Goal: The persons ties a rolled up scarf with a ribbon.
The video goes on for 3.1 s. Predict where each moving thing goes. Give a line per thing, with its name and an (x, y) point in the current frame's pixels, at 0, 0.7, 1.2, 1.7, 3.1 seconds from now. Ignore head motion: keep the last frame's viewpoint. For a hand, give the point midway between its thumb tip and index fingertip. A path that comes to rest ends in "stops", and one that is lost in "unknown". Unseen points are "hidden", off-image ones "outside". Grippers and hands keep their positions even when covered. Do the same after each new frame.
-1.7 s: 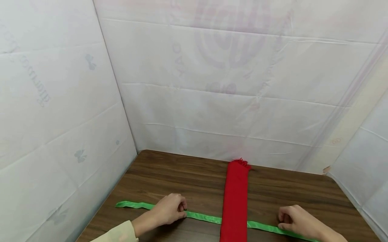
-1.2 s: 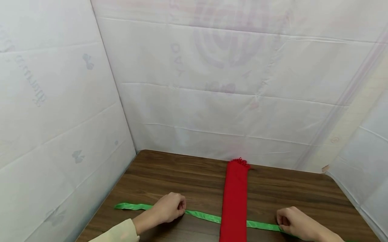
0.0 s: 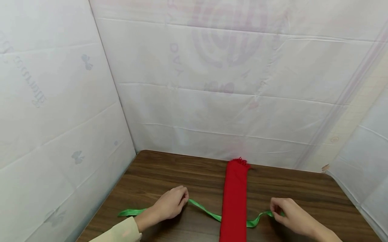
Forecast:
green satin ribbon: (218, 218) (218, 219) (217, 219) (218, 219) (224, 206)
left hand: (182, 202) (186, 199) (192, 198) (200, 197) unknown
right hand: (268, 215) (264, 212) (259, 209) (252, 207) (234, 196)

